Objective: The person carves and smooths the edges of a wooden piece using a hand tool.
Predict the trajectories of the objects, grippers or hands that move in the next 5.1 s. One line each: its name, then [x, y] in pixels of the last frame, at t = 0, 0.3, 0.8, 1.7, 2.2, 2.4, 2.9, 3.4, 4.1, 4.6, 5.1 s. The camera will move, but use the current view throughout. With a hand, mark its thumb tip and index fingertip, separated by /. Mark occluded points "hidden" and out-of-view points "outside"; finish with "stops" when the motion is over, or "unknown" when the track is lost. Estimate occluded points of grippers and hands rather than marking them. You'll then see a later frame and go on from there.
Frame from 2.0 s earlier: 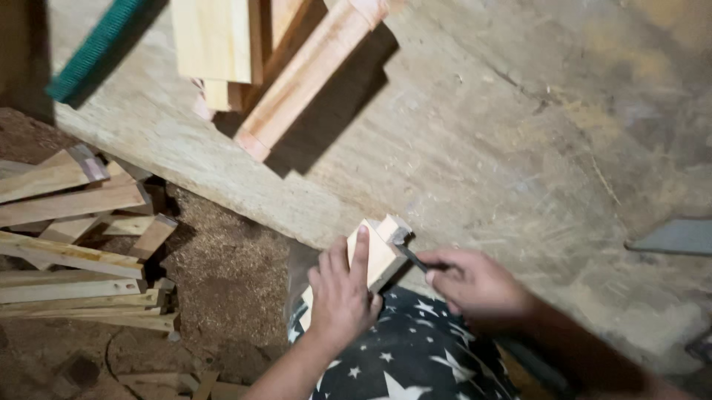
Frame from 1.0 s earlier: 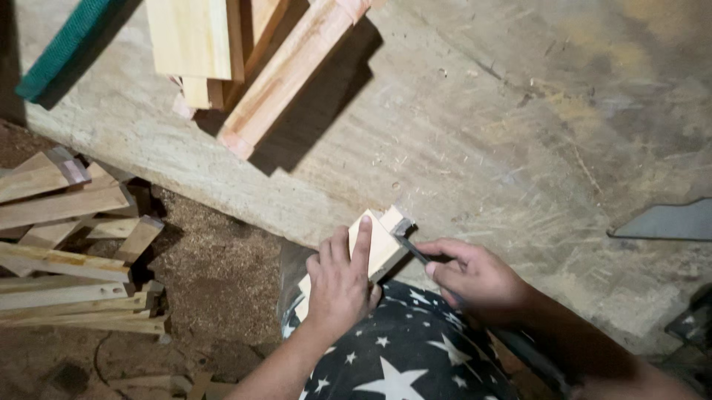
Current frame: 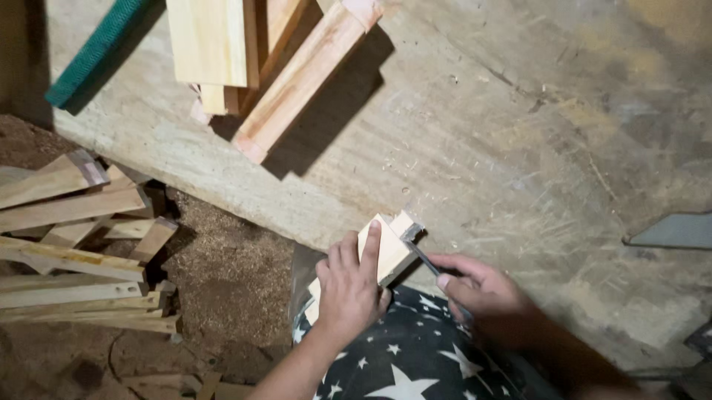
pale wooden block with tenons: [365, 262] [367, 261] [375, 239] [323, 260] [326, 270] [330, 270] [297, 324] [297, 320] [297, 218] [287, 198] [291, 192]
chisel with blue handle: [467, 309] [481, 309] [536, 309] [516, 292] [509, 293] [510, 293] [515, 293] [513, 289] [494, 280] [449, 255] [431, 244]
left hand: [386, 295]/[370, 222] [386, 296]/[373, 223] [376, 280]/[357, 207] [272, 244]/[315, 217] [269, 266]/[316, 224] [273, 265]/[320, 230] [235, 324]/[289, 225] [233, 320]/[287, 219] [287, 206]/[285, 189] [269, 182]/[220, 205] [249, 169]/[196, 175]
right hand: [442, 276]/[424, 260] [439, 276]/[422, 258] [510, 246]/[496, 232] [479, 258]/[488, 218] [470, 262]/[485, 221] [469, 261]/[485, 220] [475, 260]/[487, 219] [471, 257]/[487, 219] [473, 244]/[459, 228] [415, 247]/[416, 224] [399, 244]/[398, 227]

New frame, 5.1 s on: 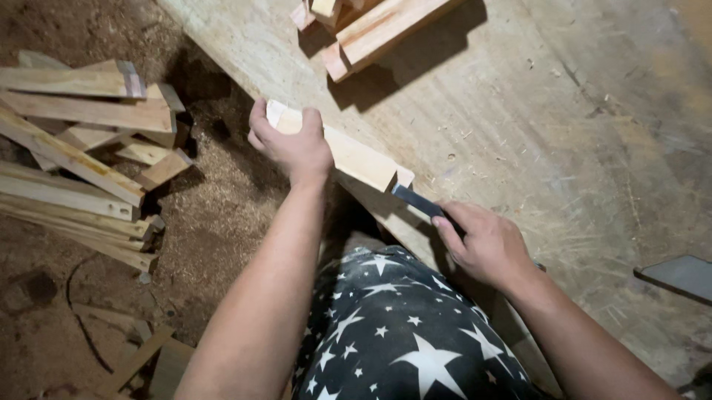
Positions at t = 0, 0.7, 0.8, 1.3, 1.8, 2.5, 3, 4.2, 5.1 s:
chisel with blue handle: [467, 229] [463, 224] [463, 224] [462, 218] [467, 222] [463, 221] [465, 222] [453, 229] [476, 217]
right hand: [437, 221]/[437, 208] [431, 217]/[431, 206] [431, 217]/[431, 204] [438, 214]/[430, 208] [435, 215]/[431, 204] [436, 211]/[429, 203] [433, 212]/[430, 211] [425, 216]/[423, 225] [432, 204]/[441, 210]

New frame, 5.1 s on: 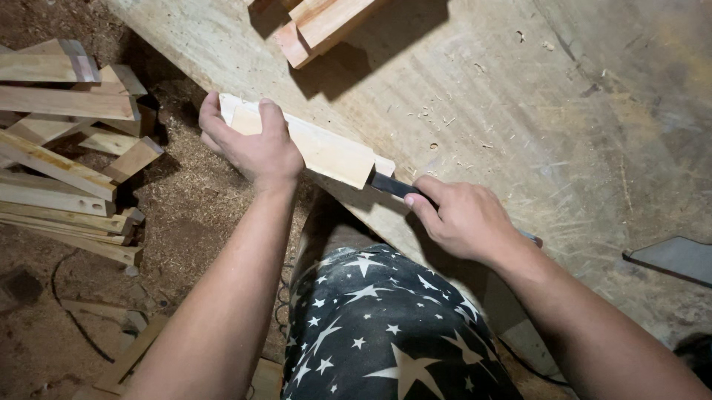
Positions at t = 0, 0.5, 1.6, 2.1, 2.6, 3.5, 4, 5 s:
chisel with blue handle: [456, 211] [453, 210] [457, 212] [449, 213] [447, 207] [452, 211] [446, 196] [454, 204]
right hand: [409, 199]/[420, 203] [410, 203]/[418, 200] [412, 198]/[417, 197] [407, 197]/[410, 203] [405, 194]/[412, 208] [410, 195]/[424, 205] [427, 177]/[431, 204] [413, 186]/[430, 200]

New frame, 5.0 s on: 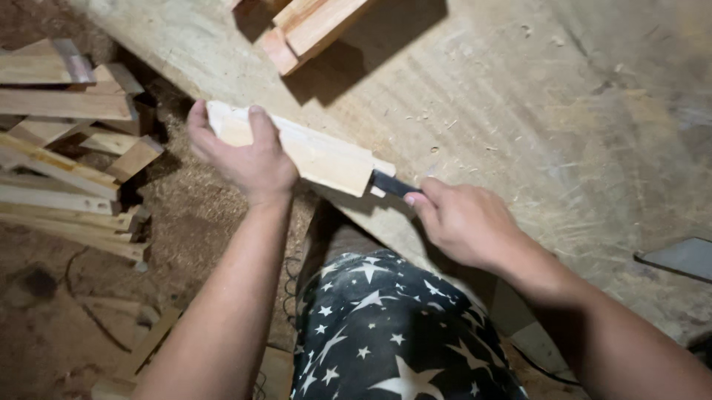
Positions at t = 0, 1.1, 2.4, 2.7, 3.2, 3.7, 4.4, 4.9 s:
pale wooden block with tenons: [301, 150] [301, 149] outside outside [388, 261] [391, 262] [389, 274] [390, 277]
chisel with blue handle: [454, 216] [497, 176] [515, 238] [514, 226] [563, 245] [497, 311] [495, 275] [531, 204]
left hand: [252, 116]/[190, 107] [251, 99]/[170, 101] outside outside/[388, 387] [380, 289]/[354, 224] [392, 287]/[361, 235] [394, 289]/[377, 236] [395, 286]/[388, 220]
right hand: [411, 199]/[429, 210] [476, 153]/[472, 179] [502, 223]/[507, 229] [504, 216]/[509, 223] [510, 244]/[515, 234] [449, 280]/[451, 253] [447, 267]/[456, 251] [493, 224]/[505, 189]

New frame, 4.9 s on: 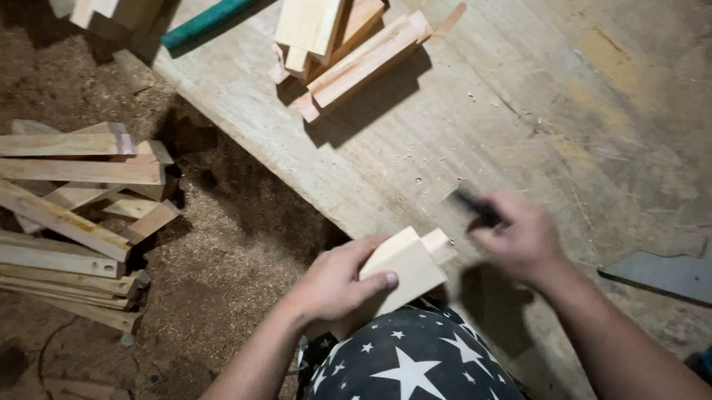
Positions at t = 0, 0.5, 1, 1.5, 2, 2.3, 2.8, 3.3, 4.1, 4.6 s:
pale wooden block with tenons: [395, 272] [384, 249] [391, 252] [381, 240] [353, 214] [348, 205] stops
chisel with blue handle: [489, 213] [493, 254] [495, 250] [494, 249] [497, 242] [495, 244] [484, 251] [479, 269] [486, 305] [485, 302]
left hand: [399, 277]/[388, 237] [377, 282]/[379, 211] [377, 279]/[394, 204] [392, 276]/[382, 198] [371, 242]/[356, 185] [371, 223]/[363, 184] [428, 240]/[414, 196] [420, 247]/[419, 257] [427, 306]/[430, 294] [433, 305]/[430, 289]
right hand: [466, 232]/[470, 206] [472, 249]/[477, 254] [481, 246]/[486, 256] [480, 242]/[488, 240] [481, 236]/[488, 230] [472, 240]/[474, 230] [462, 251]/[465, 238] [456, 272]/[456, 258] [458, 310]/[451, 296] [456, 307]/[451, 293]

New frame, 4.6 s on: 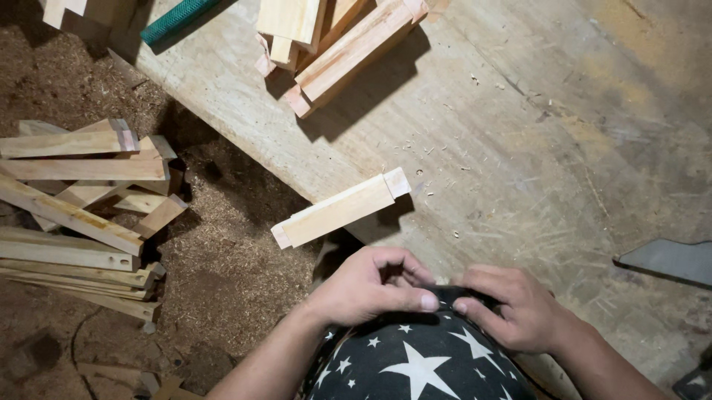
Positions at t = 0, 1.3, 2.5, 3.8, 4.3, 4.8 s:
pale wooden block with tenons: [340, 209] [349, 206] [352, 189] [349, 189] [353, 188] [355, 183]
chisel with blue handle: [489, 300] [493, 179] [488, 171] [489, 172] [498, 175] [478, 238]
left hand: [432, 306]/[430, 286] [379, 235]/[355, 205] [381, 224]/[363, 199] [379, 223]/[359, 199] [378, 225]/[359, 198] [381, 230]/[367, 193]
right hand: [459, 304]/[454, 289] [433, 200]/[458, 202] [431, 198]/[446, 200] [427, 197]/[452, 199] [444, 199]/[472, 206] [474, 259]/[462, 222]

